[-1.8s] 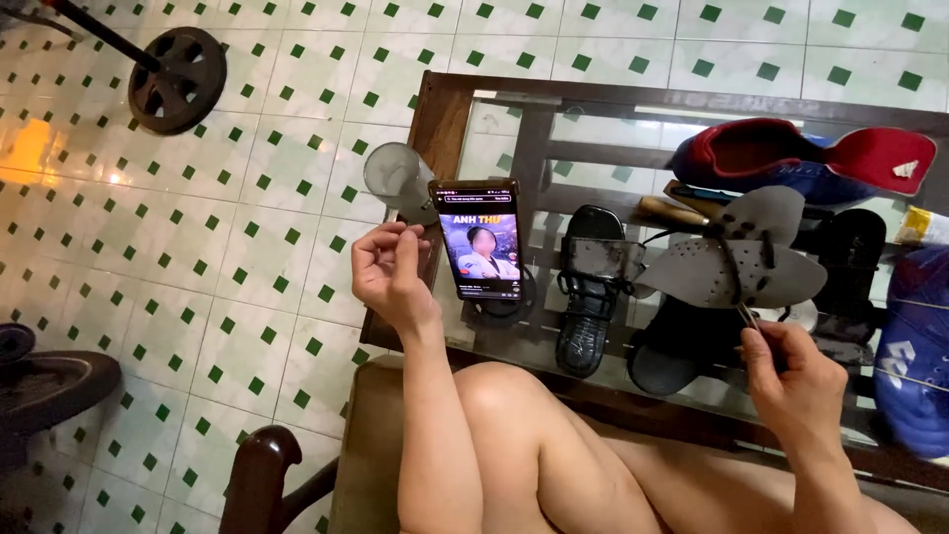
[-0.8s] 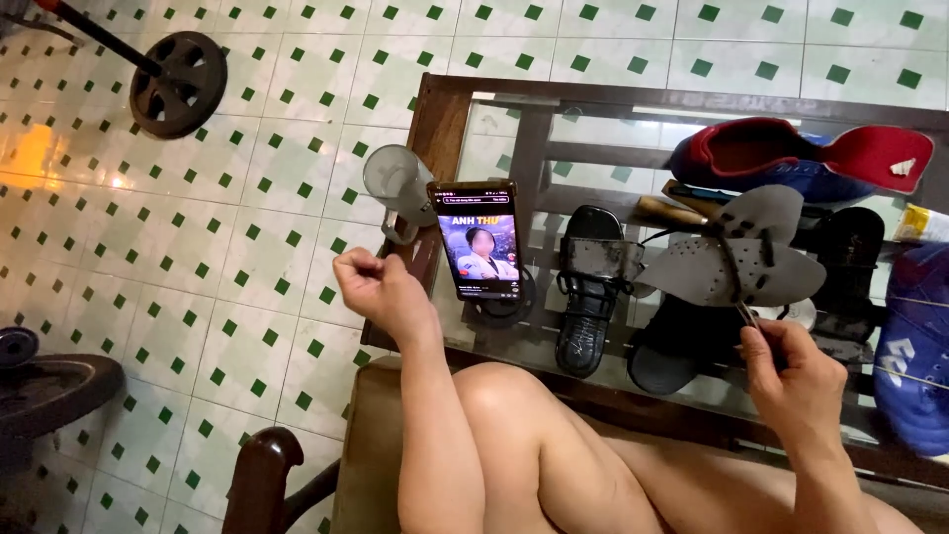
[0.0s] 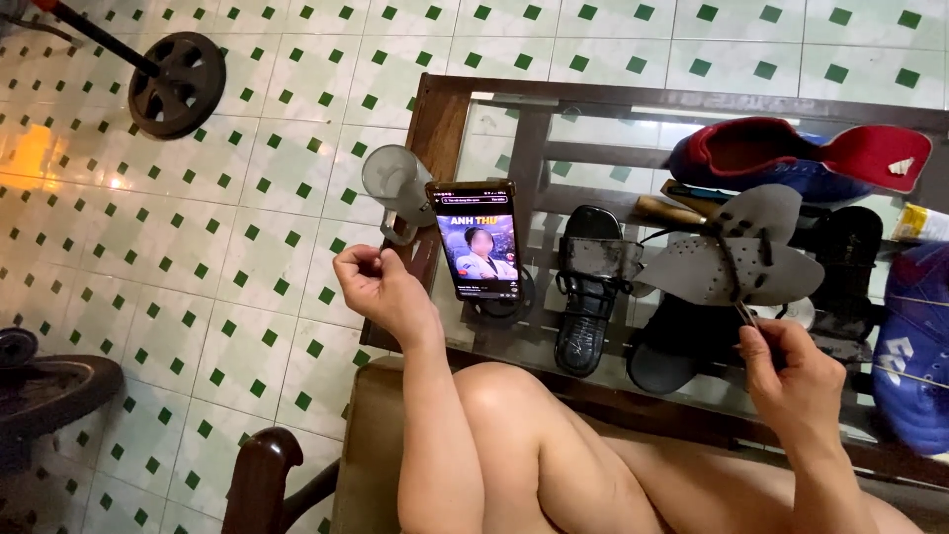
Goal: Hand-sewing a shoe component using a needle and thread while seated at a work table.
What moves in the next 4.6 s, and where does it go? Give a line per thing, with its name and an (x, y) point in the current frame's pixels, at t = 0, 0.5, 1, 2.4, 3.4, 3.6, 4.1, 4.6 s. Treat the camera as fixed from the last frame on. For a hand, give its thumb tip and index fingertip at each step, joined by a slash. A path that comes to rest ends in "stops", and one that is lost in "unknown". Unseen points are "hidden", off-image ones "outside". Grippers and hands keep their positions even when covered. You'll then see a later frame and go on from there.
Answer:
small metal tweezers: (744, 314) (742, 313) (744, 314) (751, 315) (753, 317) (752, 313) (748, 315) (852, 283)
left hand: (387, 258)/(378, 259) (395, 238)/(392, 244) (498, 241)/(413, 193) (432, 264)/(419, 254) (605, 288)/(559, 265) (506, 254)/(401, 218) (476, 256)/(427, 212) (495, 250)/(421, 210)
right hand: (749, 334)/(753, 331) (745, 334)/(751, 331) (747, 334)/(752, 329) (752, 336)/(759, 330) (759, 337)/(766, 329) (756, 335)/(762, 327) (753, 337)/(759, 327) (823, 284)/(832, 279)

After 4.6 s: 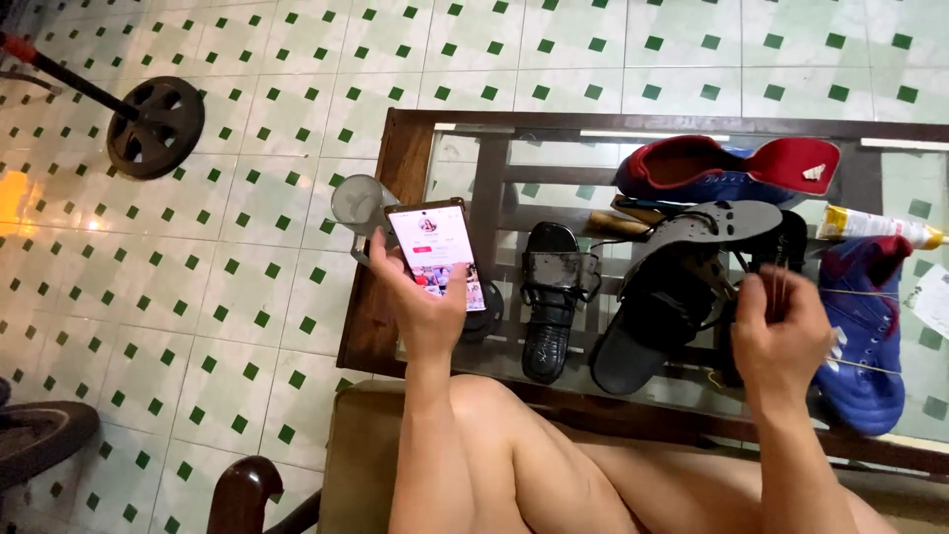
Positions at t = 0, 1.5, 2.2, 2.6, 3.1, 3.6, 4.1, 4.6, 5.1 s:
grey perforated sandal upper: (713, 224) (723, 370) (727, 348) (726, 343) (729, 342) (727, 343) stops
small metal tweezers: (780, 277) (834, 346) (840, 341) (838, 338) (840, 334) (838, 334) (835, 333) stops
left hand: (457, 264)/(385, 231) (468, 267)/(398, 237) (409, 268)/(412, 244) (412, 256)/(411, 240) (429, 286)/(426, 260) (436, 285)/(426, 261) (410, 278)/(409, 255) (416, 278)/(412, 253) (418, 270)/(417, 253)
right hand: (756, 279)/(764, 275) (788, 358)/(794, 365) (796, 342)/(795, 349) (795, 339)/(795, 341) (796, 335)/(800, 345) (795, 334)/(798, 344) (790, 334)/(792, 335) stops

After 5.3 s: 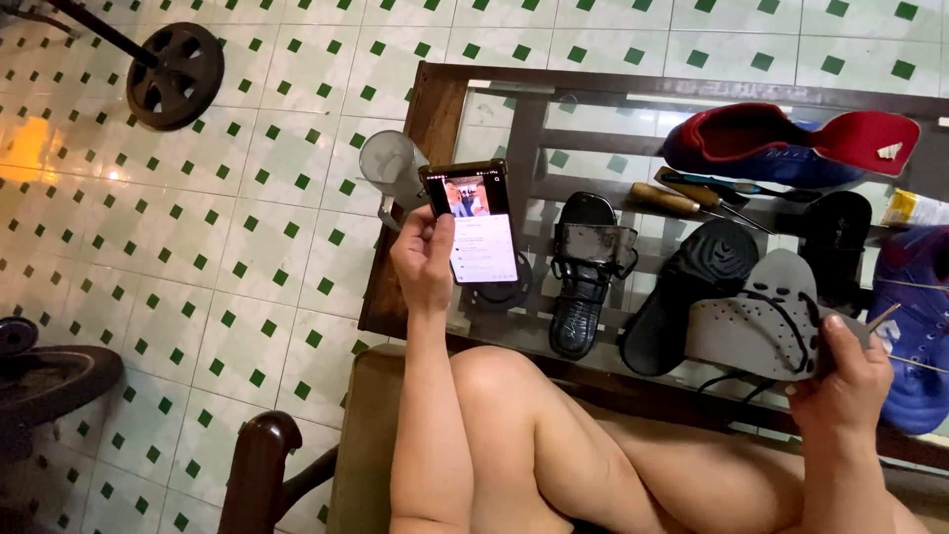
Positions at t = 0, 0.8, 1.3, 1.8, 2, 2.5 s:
left hand: (447, 222)/(448, 217) (435, 225)/(448, 221) (419, 229)/(437, 214) (457, 244)/(445, 215) (431, 228)/(442, 218) (416, 235)/(431, 212)

